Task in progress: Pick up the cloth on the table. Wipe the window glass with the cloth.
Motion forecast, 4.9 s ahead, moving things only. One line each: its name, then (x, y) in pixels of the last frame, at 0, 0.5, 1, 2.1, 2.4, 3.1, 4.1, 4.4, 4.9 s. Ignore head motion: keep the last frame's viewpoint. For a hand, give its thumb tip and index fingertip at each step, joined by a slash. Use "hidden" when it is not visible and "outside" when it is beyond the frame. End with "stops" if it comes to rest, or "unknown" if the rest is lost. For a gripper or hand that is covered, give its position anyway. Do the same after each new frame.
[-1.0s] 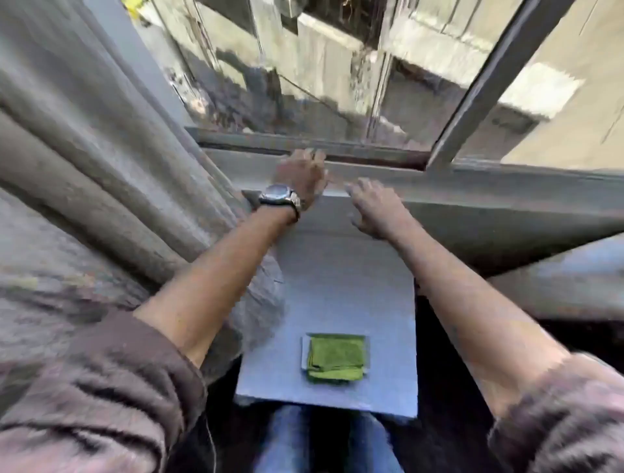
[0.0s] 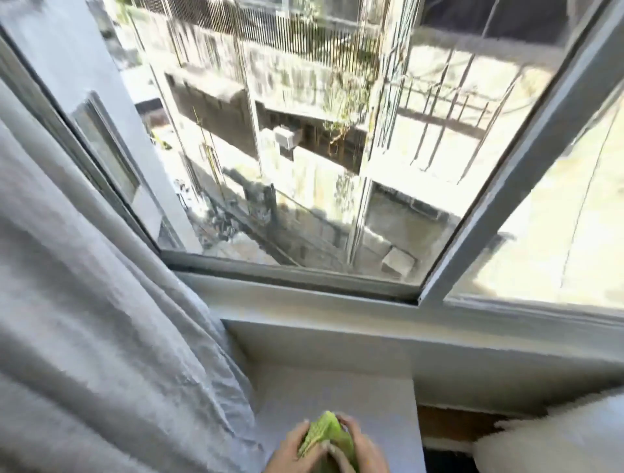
right hand: (324, 435)/(320, 420) outside unknown

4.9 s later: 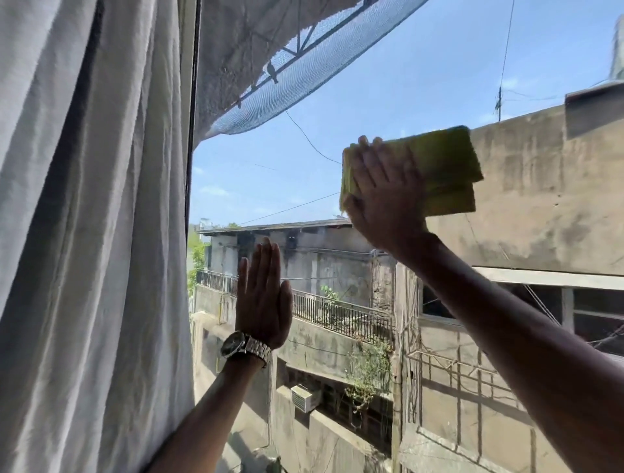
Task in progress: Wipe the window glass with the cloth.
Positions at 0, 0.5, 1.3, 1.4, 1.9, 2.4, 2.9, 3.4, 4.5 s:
green folded cloth: (411, 174) (387, 172) (419, 255) (481, 233) (402, 269) (434, 206) (485, 206) (435, 248) (425, 289)
left hand: (283, 279)/(272, 247) (280, 279)/(270, 247) (281, 282)/(269, 248) (281, 282)/(269, 248) (281, 282)/(268, 246) (284, 283)/(269, 246) (288, 281)/(268, 245) (296, 281)/(271, 245) (396, 278)/(376, 280)
right hand: (350, 194)/(353, 149) (327, 202)/(325, 158) (368, 296)/(359, 251) (415, 268)/(413, 221) (350, 306)/(346, 262) (369, 195)/(400, 157) (419, 213)/(447, 170) (391, 294)/(382, 241) (462, 284)/(444, 259)

